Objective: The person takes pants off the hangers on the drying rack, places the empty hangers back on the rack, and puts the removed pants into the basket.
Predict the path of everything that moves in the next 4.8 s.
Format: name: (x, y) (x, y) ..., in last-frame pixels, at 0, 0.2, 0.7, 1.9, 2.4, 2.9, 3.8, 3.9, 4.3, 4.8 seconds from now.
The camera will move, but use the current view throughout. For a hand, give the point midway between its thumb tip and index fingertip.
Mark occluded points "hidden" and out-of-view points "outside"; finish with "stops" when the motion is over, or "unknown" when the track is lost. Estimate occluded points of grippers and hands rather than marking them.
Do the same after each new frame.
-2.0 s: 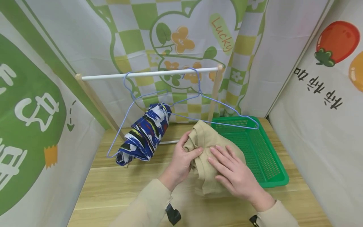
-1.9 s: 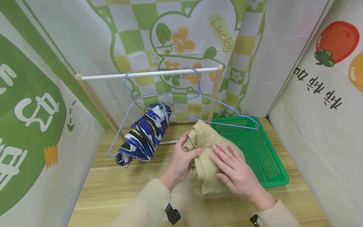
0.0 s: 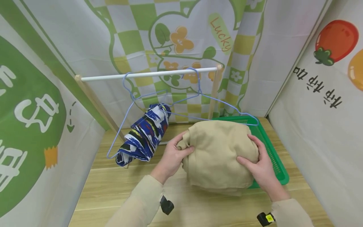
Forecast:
khaki pants: (218, 156) (218, 154) (219, 152) (233, 163) (233, 166) (237, 161) (243, 151) (243, 150) stops
left hand: (189, 138) (187, 137) (184, 134) (205, 147) (210, 148) (217, 145) (223, 135) stops
right hand: (237, 144) (237, 144) (242, 143) (248, 139) (239, 145) (241, 144) (247, 131) (248, 130) (246, 126) (245, 127)

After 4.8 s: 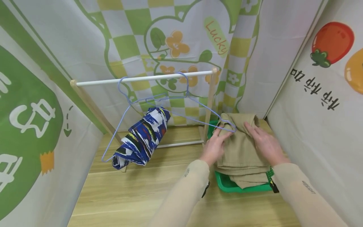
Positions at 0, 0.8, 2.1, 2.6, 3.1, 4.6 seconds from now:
left hand: (222, 136) (221, 141) (210, 143) (196, 144) (183, 144) (144, 136)
right hand: (244, 130) (242, 136) (242, 140) (240, 143) (235, 144) (202, 153)

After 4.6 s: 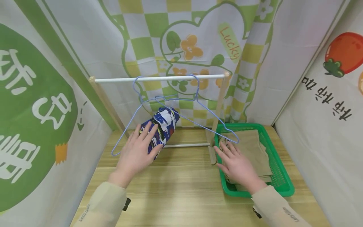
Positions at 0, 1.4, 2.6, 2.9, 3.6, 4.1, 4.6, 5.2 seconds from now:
blue and white patterned shorts: (162, 129) (155, 139) (165, 141) (170, 149) (174, 150) (172, 147) stops
blue wire hanger: (143, 107) (144, 108) (152, 111) (154, 109) (161, 109) stops
left hand: (155, 134) (130, 133) (164, 134) (170, 132) (175, 129) (151, 126) (120, 114) (97, 102)
right hand: (210, 155) (191, 152) (172, 150) (173, 143) (184, 136) (187, 135) (189, 133) (190, 133)

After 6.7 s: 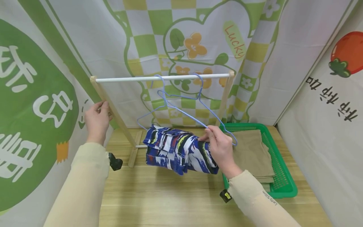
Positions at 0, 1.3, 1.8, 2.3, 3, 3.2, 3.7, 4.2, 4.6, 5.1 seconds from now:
blue and white patterned shorts: (180, 150) (181, 143) (181, 152) (183, 164) (181, 171) (179, 173) (176, 174) (172, 177) (174, 177) (175, 180)
blue wire hanger: (168, 109) (170, 101) (169, 108) (170, 119) (177, 121) (177, 121) (177, 122) (176, 122) (180, 122) (183, 123)
left hand: (102, 101) (103, 103) (106, 110) (142, 131) (142, 145) (141, 145) (138, 147) (136, 146) (138, 146) (142, 145)
right hand: (200, 130) (206, 124) (207, 128) (210, 134) (215, 137) (214, 135) (214, 131) (201, 159) (198, 158) (189, 158)

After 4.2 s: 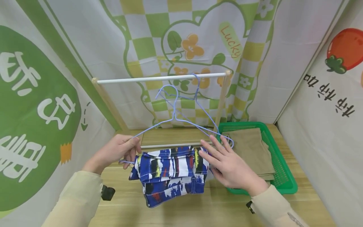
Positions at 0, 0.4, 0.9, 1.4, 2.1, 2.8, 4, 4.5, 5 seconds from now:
blue and white patterned shorts: (172, 175) (174, 175) (175, 177) (178, 174) (180, 167) (182, 165) (182, 169) (182, 174) (184, 174)
blue wire hanger: (175, 122) (179, 121) (182, 122) (183, 121) (185, 133) (184, 131) (181, 125) (182, 126) (184, 125)
left hand: (136, 146) (138, 145) (142, 144) (144, 143) (146, 149) (143, 149) (138, 145) stops
right hand: (200, 157) (197, 156) (188, 156) (185, 156) (189, 152) (190, 148) (194, 151) (201, 164) (213, 166)

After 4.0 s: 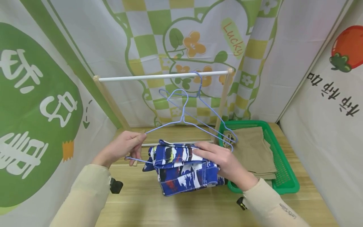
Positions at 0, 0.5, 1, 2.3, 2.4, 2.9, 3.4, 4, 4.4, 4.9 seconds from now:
blue and white patterned shorts: (183, 168) (183, 172) (185, 172) (189, 190) (188, 188) (186, 181) (190, 169) (188, 183) (183, 183) (191, 175)
blue wire hanger: (182, 124) (184, 124) (186, 124) (190, 132) (190, 132) (192, 127) (193, 126) (192, 126) (192, 126) (195, 127)
left hand: (139, 143) (137, 143) (139, 143) (145, 144) (145, 144) (146, 142) (153, 142) (148, 139) (148, 139) (151, 142)
right hand: (196, 150) (202, 162) (214, 165) (208, 169) (207, 168) (206, 166) (204, 156) (201, 173) (197, 170) (203, 157)

